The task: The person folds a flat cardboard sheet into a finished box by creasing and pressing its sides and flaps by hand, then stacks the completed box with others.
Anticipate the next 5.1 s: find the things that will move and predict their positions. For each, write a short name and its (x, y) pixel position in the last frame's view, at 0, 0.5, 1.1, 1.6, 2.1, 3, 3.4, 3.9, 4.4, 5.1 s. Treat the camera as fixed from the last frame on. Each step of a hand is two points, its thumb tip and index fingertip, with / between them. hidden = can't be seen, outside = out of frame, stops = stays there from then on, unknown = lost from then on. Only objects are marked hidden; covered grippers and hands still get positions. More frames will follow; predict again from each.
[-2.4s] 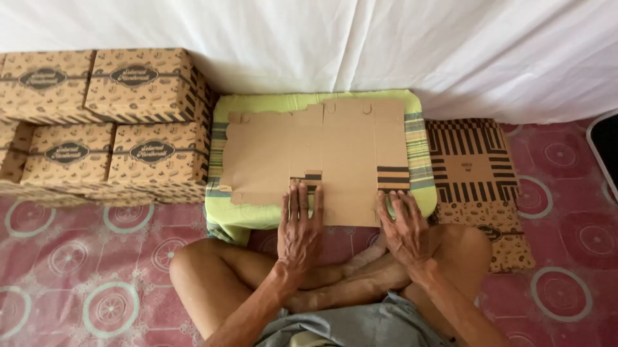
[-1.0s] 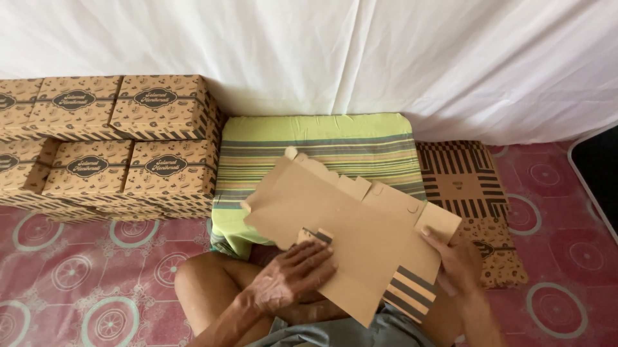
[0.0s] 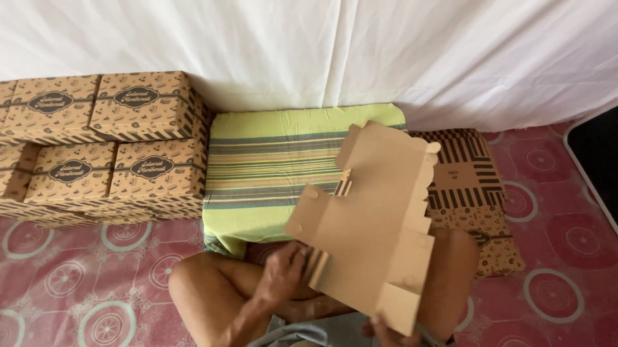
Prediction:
brown cardboard box blank: (372, 217) (339, 171) (333, 169) (328, 168) (333, 158) stops
left hand: (302, 254)/(305, 254) (241, 204)/(233, 194) (285, 247)/(281, 225) (269, 201)/(257, 181) (280, 236)/(285, 205) (289, 224)/(288, 207) (289, 229)/(283, 206) stops
right hand: (377, 320)/(385, 305) (263, 234)/(269, 235) (350, 254)/(345, 246) (368, 195)/(358, 187) (361, 208)/(350, 191) (351, 214)/(344, 197) (353, 212)/(345, 195) (354, 211)/(345, 195) (352, 213)/(344, 196) (387, 211)/(384, 195)

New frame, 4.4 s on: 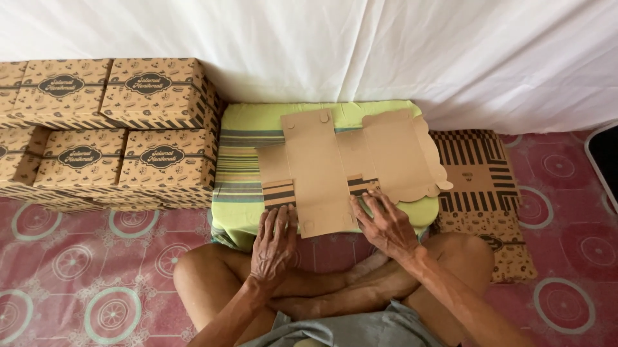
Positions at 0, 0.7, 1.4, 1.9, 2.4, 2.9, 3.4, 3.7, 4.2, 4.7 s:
brown cardboard box blank: (342, 161) (344, 160) (329, 166) (323, 166) (326, 167) (325, 168) stops
left hand: (293, 229)/(290, 205) (291, 225)/(291, 203) (266, 224)/(272, 211) (262, 224)/(270, 210) (263, 225)/(270, 207) (250, 233)/(252, 208) (227, 196)/(217, 192) (231, 191)/(230, 196) (252, 208)/(252, 220) (283, 249)/(285, 262)
right hand: (361, 212)/(353, 195) (397, 212)/(395, 196) (424, 195)/(433, 191) (412, 189)/(431, 174) (408, 193)/(417, 189) (429, 216)/(442, 205) (411, 227)/(418, 219) (416, 213)/(425, 211) (417, 187)/(423, 196) (404, 162)/(404, 158)

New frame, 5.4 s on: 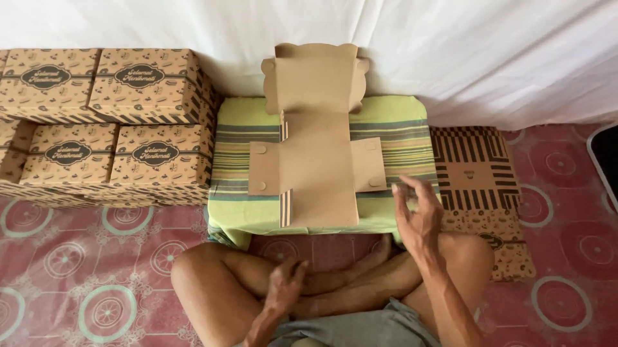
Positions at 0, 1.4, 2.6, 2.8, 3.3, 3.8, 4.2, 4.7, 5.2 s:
left hand: (305, 267)/(305, 264) (295, 213)/(291, 217) (276, 200)/(278, 200) (277, 197)/(279, 198) (286, 196)/(282, 191) (295, 199)/(287, 192) (298, 198)/(290, 192) (301, 197)/(290, 189) (303, 200)/(293, 192)
right hand: (394, 191)/(400, 177) (322, 218)/(309, 211) (311, 199)/(307, 200) (315, 196)/(310, 196) (310, 203)/(303, 199) (304, 196)/(308, 199) (311, 194)/(313, 200) stops

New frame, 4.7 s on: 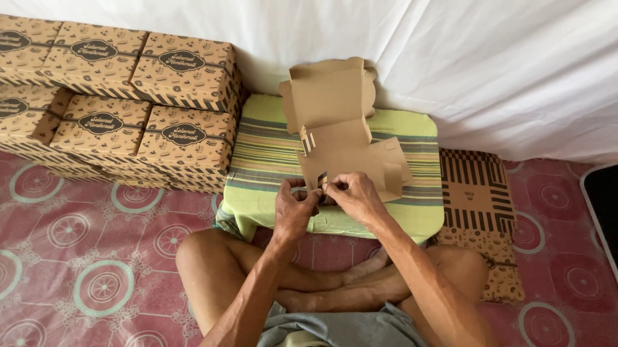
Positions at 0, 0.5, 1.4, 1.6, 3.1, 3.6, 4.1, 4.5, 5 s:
left hand: (320, 191)/(307, 183) (322, 194)/(311, 187) (313, 192)/(306, 183) (315, 192)/(307, 184) (332, 190)/(312, 205) (322, 191)/(316, 202) (326, 194)/(317, 205) (326, 189)/(314, 199) (291, 176)/(282, 186)
right hand: (326, 188)/(328, 195) (330, 189)/(330, 198) (327, 188)/(326, 191) (329, 189)/(326, 192) (326, 193)/(324, 189) (325, 194)/(322, 191) (328, 193)/(322, 192) (333, 193)/(324, 189) (412, 192)/(415, 191)

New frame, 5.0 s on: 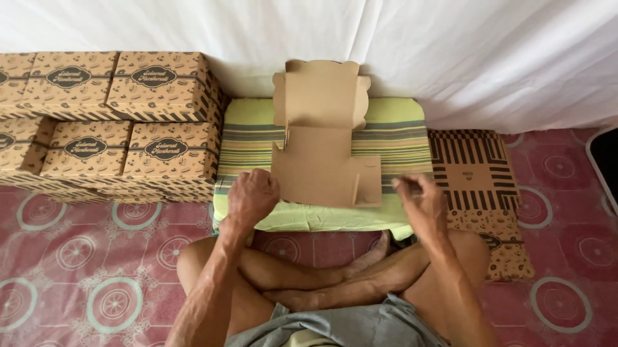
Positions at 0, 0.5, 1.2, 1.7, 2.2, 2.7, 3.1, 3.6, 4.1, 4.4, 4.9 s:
left hand: (274, 182)/(267, 192) (354, 194)/(337, 195) (344, 191)/(337, 198) (341, 194)/(334, 203) (345, 197)/(336, 206) (341, 194)/(333, 204) (338, 193)/(332, 203) (338, 194)/(334, 202) (344, 193)/(338, 200) (339, 197)/(339, 193) (342, 199)/(338, 201)
right hand: (396, 182)/(400, 181) (372, 199)/(376, 192) (353, 195)/(357, 191) (353, 194)/(355, 192) (352, 195)/(355, 194) (350, 194)/(353, 193) (347, 196)/(353, 194) (347, 197)/(353, 196) (349, 195)/(353, 195) (348, 196)/(355, 196) (349, 197)/(356, 200)

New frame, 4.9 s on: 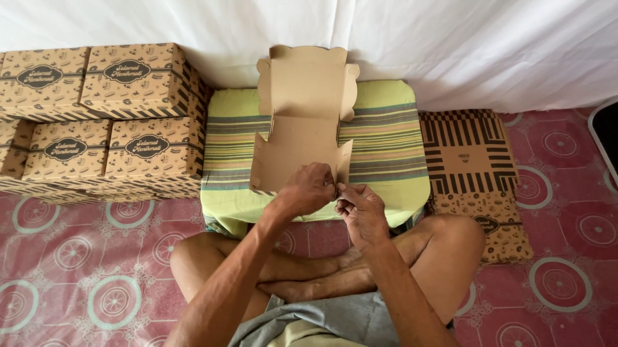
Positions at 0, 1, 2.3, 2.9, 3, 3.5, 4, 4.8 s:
left hand: (333, 188)/(329, 190) (335, 188)/(332, 187) (343, 190)/(335, 190) (343, 192)/(328, 193) (343, 193)/(329, 193) (341, 195)/(330, 198) (260, 156)/(234, 171) (293, 205)/(284, 220)
right hand: (340, 186)/(348, 189) (349, 180)/(346, 187) (342, 188)/(349, 189) (345, 188)/(354, 195) (344, 187)/(353, 194) (342, 190)/(351, 205) (347, 191)/(357, 207) (368, 176)/(380, 186)

